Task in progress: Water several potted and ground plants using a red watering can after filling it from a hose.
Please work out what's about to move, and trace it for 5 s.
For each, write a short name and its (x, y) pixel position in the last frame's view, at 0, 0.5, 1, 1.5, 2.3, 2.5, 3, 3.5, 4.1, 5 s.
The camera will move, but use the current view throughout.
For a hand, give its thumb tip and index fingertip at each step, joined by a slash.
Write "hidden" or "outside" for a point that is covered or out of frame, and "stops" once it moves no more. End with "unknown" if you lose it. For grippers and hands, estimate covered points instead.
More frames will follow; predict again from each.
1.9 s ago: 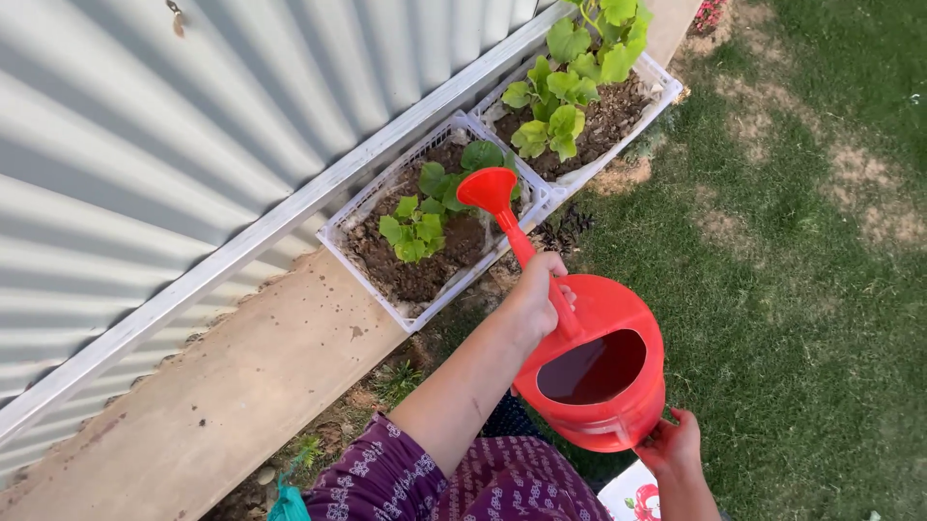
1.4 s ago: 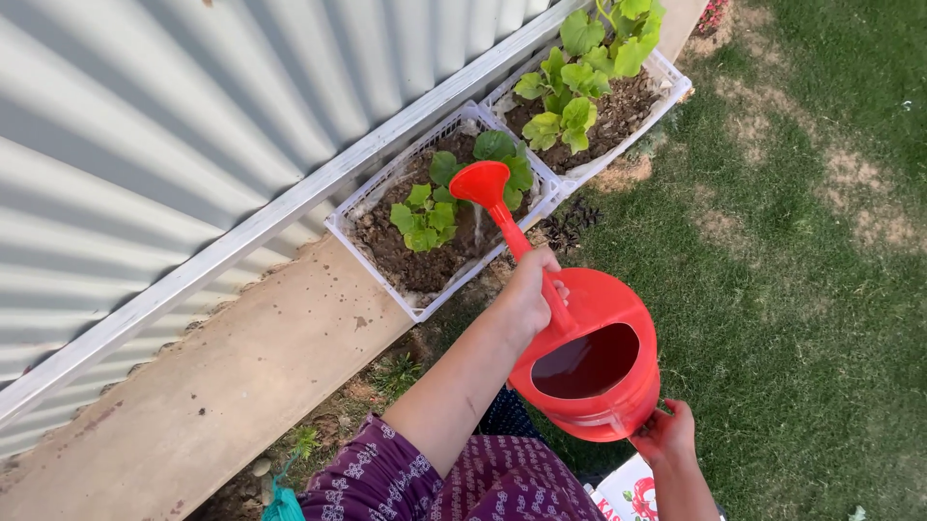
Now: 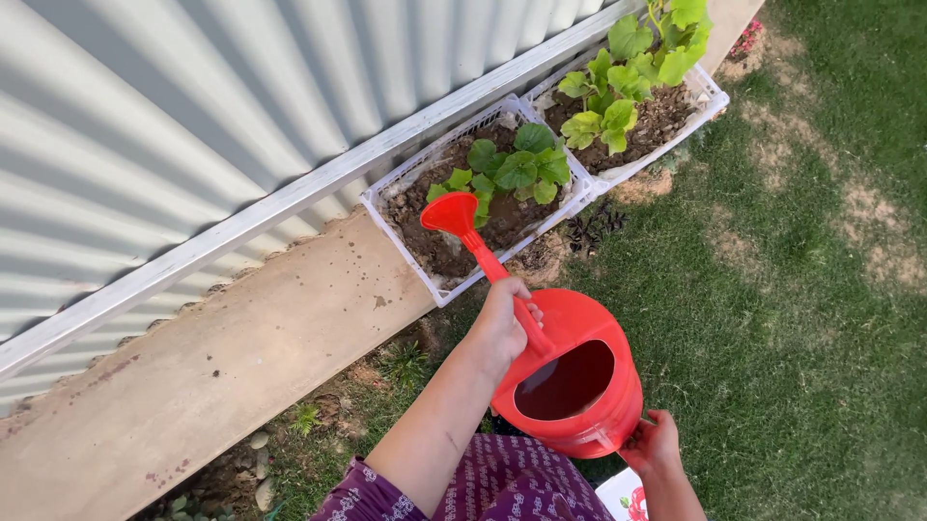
red watering can: (565, 365) (581, 372) (608, 375) (636, 353) (798, 263) (814, 240) (811, 199) (860, 152) (916, 116) outside
left hand: (526, 290)/(523, 294) (562, 314)/(554, 311) (617, 325)/(593, 315) (664, 292)/(642, 290) (843, 188)/(834, 193) (849, 165)/(841, 172) (828, 133)/(816, 135) (923, 75)/(905, 84) outside (913, 0)/(895, 7)
right hand: (649, 410)/(621, 412) (656, 410)/(634, 398) (676, 388)/(657, 364) (692, 387)/(670, 365) (835, 308)/(804, 304) (852, 280)/(816, 278) (856, 221)/(829, 231) (858, 163)/(843, 173) (884, 172)/(868, 139) outside/(924, 111)

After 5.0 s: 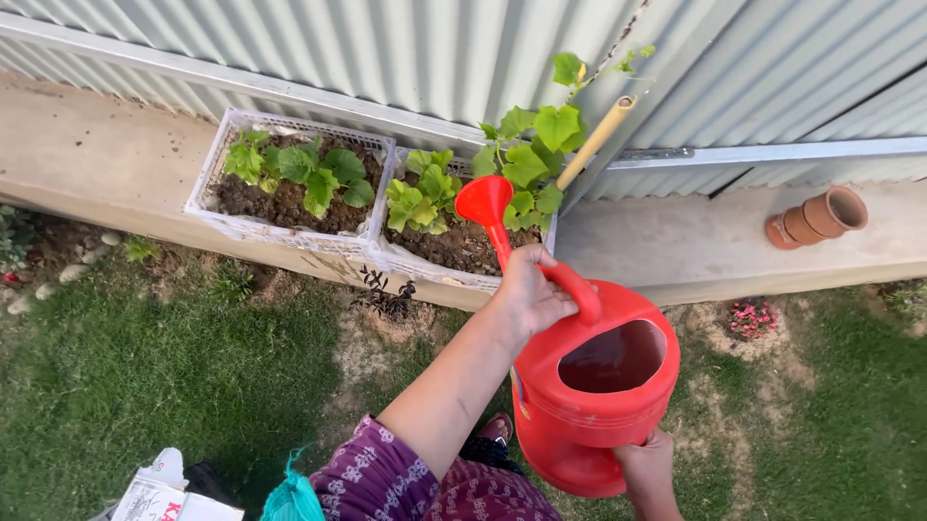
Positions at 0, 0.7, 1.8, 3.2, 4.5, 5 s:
red watering can: (591, 373) (570, 330) (566, 298) (651, 347) (628, 289) (575, 270)
left hand: (550, 258)/(576, 270) (519, 222)/(539, 227) (511, 193)/(527, 197) (616, 226)/(630, 232) (591, 174)/(602, 178) (519, 169)/(535, 171)
right hand: (609, 432)/(611, 419) (604, 397)/(605, 382) (604, 368)/(606, 355) (684, 431)/(686, 420) (658, 367)/(664, 358) (611, 340)/(615, 325)

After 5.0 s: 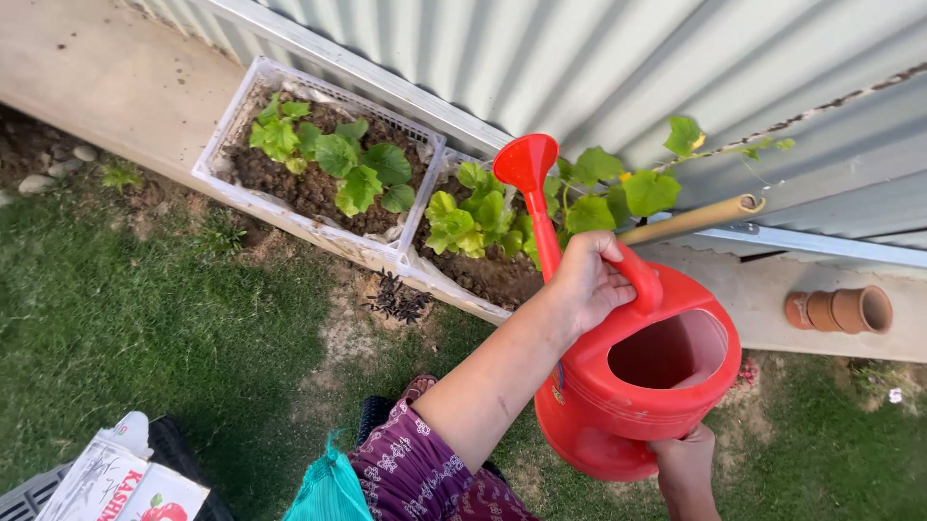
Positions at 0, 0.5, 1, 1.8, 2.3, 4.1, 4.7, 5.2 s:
red watering can: (634, 359) (594, 346) (583, 350) (611, 420) (653, 519) (496, 412) (486, 405) (481, 409)
left hand: (615, 250)/(629, 254) (554, 247)/(566, 248) (538, 258)/(551, 258) (631, 409)/(629, 387) outside/(682, 517) unknown
right hand: (644, 425)/(651, 411) (615, 410)/(619, 398) (606, 414)/(607, 402) (613, 465)/(615, 465) outside (516, 453)/(517, 444) (498, 432)/(501, 432) (493, 435)/(498, 433)

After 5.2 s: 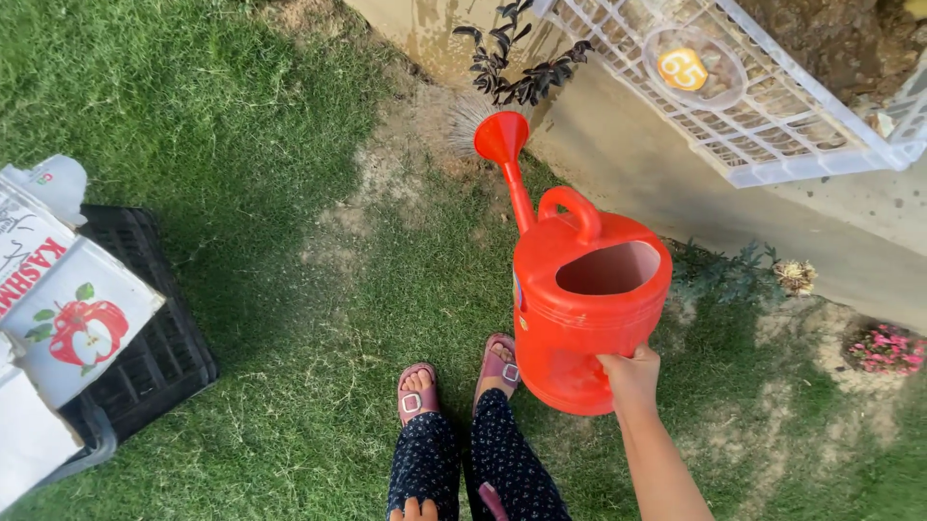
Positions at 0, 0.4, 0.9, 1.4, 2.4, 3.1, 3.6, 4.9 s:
red watering can: (587, 304) (595, 302) (598, 306) (613, 307) (661, 395) (741, 508) (752, 512) (731, 516)
left hand: (437, 505)/(427, 505) outside/(431, 510) outside/(430, 513) (438, 514)/(430, 509) outside/(384, 486) unknown
right hand: (598, 346)/(607, 345) (602, 342)/(611, 348) (603, 347)/(613, 351) (617, 362)/(625, 357) (645, 459)/(658, 452) outside outside outside

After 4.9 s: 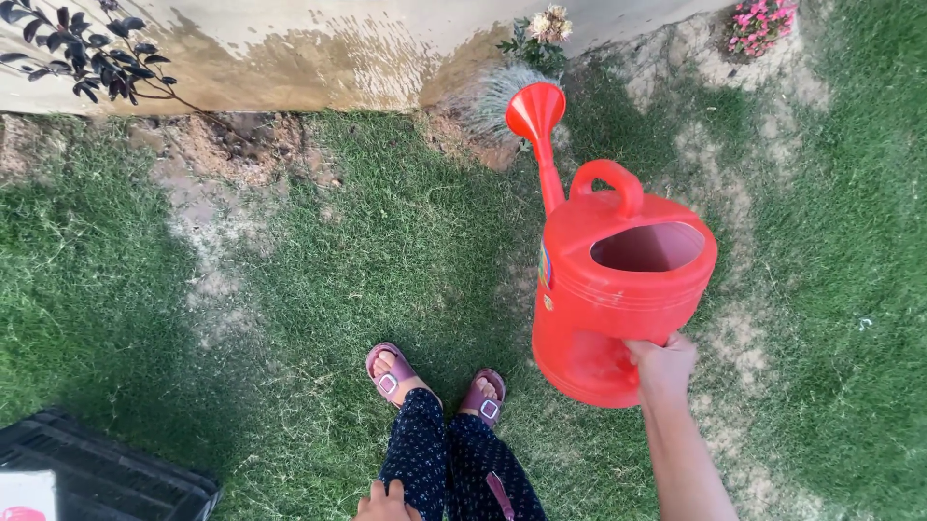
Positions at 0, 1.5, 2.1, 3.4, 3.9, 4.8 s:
red watering can: (618, 289) (438, 308) (234, 280) outside outside outside
left hand: (404, 511)/(392, 480) outside outside (53, 493)/(37, 485) (2, 485)/outside outside
right hand: (623, 334)/(633, 332) (467, 344)/(472, 338) (273, 309)/(276, 301) outside outside outside

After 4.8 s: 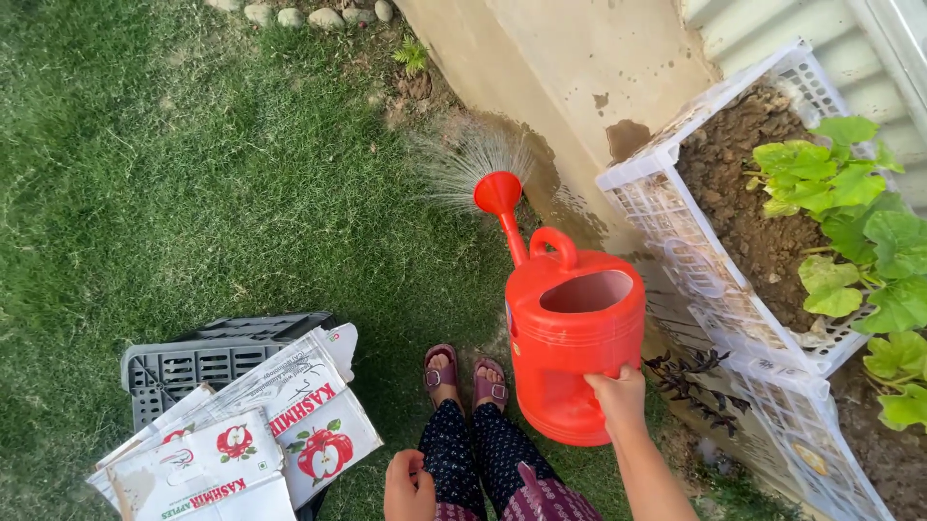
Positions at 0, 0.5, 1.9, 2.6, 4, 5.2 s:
red watering can: (575, 337) (559, 325) (508, 184) (500, 166) (462, 96) outside
left hand: (421, 474)/(420, 456) (404, 479)/(404, 468) (269, 329)/(265, 314) (265, 319)/(262, 303) (199, 312)/(194, 298) outside
right hand: (588, 372)/(597, 372) (575, 358)/(584, 360) (522, 205)/(523, 196) (511, 189)/(511, 179) (472, 112)/(474, 106) outside

